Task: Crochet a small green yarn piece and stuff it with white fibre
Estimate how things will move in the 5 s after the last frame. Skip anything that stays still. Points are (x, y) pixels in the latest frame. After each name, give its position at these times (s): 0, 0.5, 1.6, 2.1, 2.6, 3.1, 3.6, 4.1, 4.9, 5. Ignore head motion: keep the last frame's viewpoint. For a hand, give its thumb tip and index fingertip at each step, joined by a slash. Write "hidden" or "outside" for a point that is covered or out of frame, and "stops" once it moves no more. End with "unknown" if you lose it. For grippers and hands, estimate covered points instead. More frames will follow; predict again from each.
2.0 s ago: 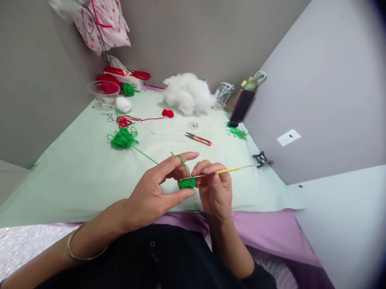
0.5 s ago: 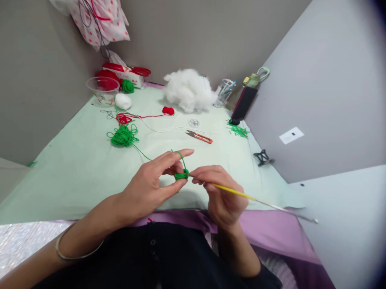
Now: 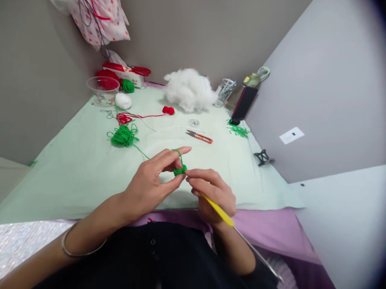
yellow-handled crochet hook: (220, 212) (219, 216) (224, 195) (224, 173) (223, 170) (221, 167) (224, 160) (230, 184) (229, 170) (232, 174)
small green crochet piece: (180, 170) (180, 170) (184, 173) (182, 175) (182, 178) (185, 175) (184, 177) (179, 175) stops
left hand: (183, 172)/(192, 157) (188, 171)/(189, 148) (187, 170)/(191, 149) (186, 172)/(195, 148) (187, 168)/(193, 151) (185, 172)/(196, 156) (190, 179)/(194, 154) (184, 176)/(192, 156) (183, 171)/(188, 155) (182, 172)/(188, 157)
right hand: (194, 190)/(185, 185) (193, 184)/(184, 180) (198, 178)/(194, 172) (200, 168)/(195, 164) unknown

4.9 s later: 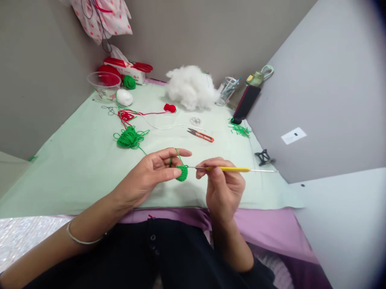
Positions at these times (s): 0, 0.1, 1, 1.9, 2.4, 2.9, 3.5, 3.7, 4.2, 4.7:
yellow-handled crochet hook: (232, 169) (235, 173) (232, 178) (227, 111) (255, 65) (181, 157) stops
small green crochet piece: (182, 173) (183, 174) (182, 165) (177, 144) (143, 104) (158, 93) (138, 89) (97, 70) (173, 125) (183, 144)
loose green yarn bundle: (130, 138) (130, 138) (130, 138) (134, 136) (146, 135) (166, 126) (166, 137) (163, 143) (157, 134) (152, 126)
left hand: (186, 169)/(191, 153) (185, 170)/(191, 155) (187, 162)/(193, 154) (185, 145)/(184, 144) (153, 100)/(148, 104) (164, 90)/(163, 89) (145, 84)/(143, 82) (109, 64)/(104, 65) (173, 116)/(176, 119) (147, 117)/(150, 112)
right hand: (213, 166)/(205, 165) (216, 168)/(209, 166) (207, 168)/(203, 162) (210, 99)/(203, 97) (241, 71)/(231, 79) (167, 131)/(163, 110) (161, 139)/(157, 129) (163, 144)/(157, 139) (175, 119)/(169, 116) (181, 132)/(183, 136)

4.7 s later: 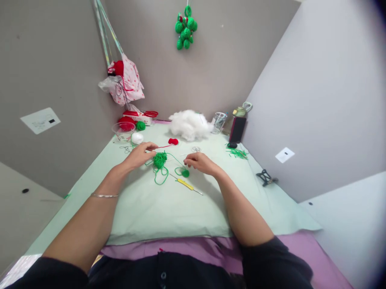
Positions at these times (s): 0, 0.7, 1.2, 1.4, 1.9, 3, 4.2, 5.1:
small green crochet piece: (186, 173) (186, 173) (186, 173) (186, 173) (193, 171) (214, 161) (220, 162) (179, 183)
loose green yarn bundle: (160, 160) (164, 152) (170, 153) (172, 156) (146, 142) hidden (126, 156) (126, 156)
left hand: (156, 153)/(158, 149) (161, 154)/(164, 144) (169, 153)/(162, 153) (172, 157)/(165, 156) (139, 135)/(134, 137) unknown
right hand: (184, 163)/(186, 166) (176, 158)/(174, 156) (173, 154)/(179, 155) (174, 156)/(177, 155) (188, 144)/(187, 148) (213, 138)/(212, 134) (228, 135)/(227, 132) (195, 153)/(193, 152)

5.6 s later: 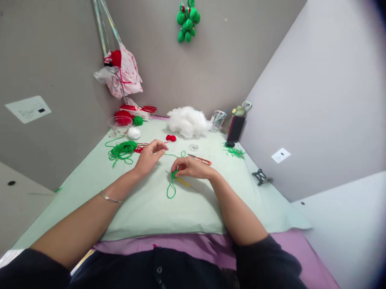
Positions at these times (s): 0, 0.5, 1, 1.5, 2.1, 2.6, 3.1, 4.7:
small green crochet piece: (174, 173) (176, 154) (172, 154) (172, 156) (170, 157) (172, 157) (173, 163) (172, 163)
left hand: (166, 150)/(167, 149) (176, 156)/(174, 155) (172, 153)/(172, 153) (174, 154)/(172, 155) (172, 156)/(168, 156) (174, 157)/(169, 157) (174, 163)/(171, 161) (168, 147)/(169, 147)
right hand: (175, 176)/(173, 172) (175, 160)/(173, 149) (178, 153)/(179, 158) (176, 156)/(176, 156) (173, 159)/(174, 164) (174, 160)/(174, 165) (188, 132)/(190, 130) (192, 102)/(191, 102)

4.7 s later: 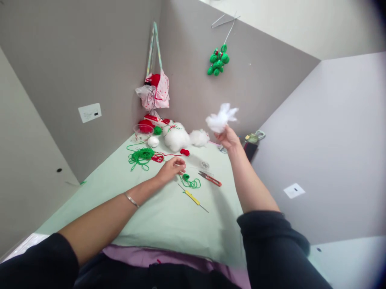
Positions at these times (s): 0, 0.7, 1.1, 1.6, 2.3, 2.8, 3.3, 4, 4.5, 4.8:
small green crochet piece: (186, 177) (186, 177) (186, 177) (186, 177) hidden hidden (187, 176) (192, 163) stops
small white fibre tuft: (221, 119) (186, 170) (189, 162) (204, 159) (203, 179) (184, 163) (181, 166) (177, 170) stops
left hand: (185, 161)/(186, 161) (191, 169)/(190, 159) (183, 157)/(182, 156) (172, 146)/(172, 145) (197, 136)/(190, 110) (190, 152)/(191, 152) unknown
right hand: (214, 124)/(212, 124) (188, 171)/(185, 159) (197, 163)/(195, 158) (217, 156)/(213, 156) (218, 172)/(214, 172) (184, 172)/(182, 163) (187, 180)/(185, 174) (193, 167)/(190, 160) (203, 158)/(201, 160) (194, 164)/(194, 171)

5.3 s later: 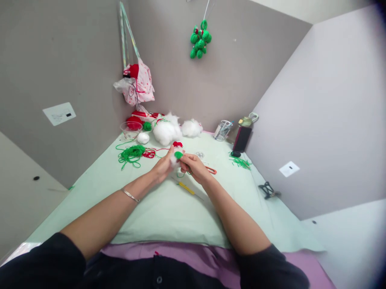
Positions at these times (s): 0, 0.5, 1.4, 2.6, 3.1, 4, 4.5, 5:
small green crochet piece: (179, 155) (189, 152) (185, 153) hidden (189, 151) hidden hidden (186, 155)
small white fibre tuft: (175, 159) (173, 150) (179, 160) hidden (183, 160) (179, 159) (185, 158) (174, 149)
left hand: (179, 148)/(185, 155) (178, 154)/(178, 147) (176, 146)/(177, 145) (144, 110)/(142, 105) (189, 160)/(185, 150) (178, 157)/(177, 154) (186, 165)/(184, 157) (177, 151)/(177, 144)
right hand: (178, 156)/(184, 166) (187, 152)/(191, 159) (183, 154)/(188, 160) unknown

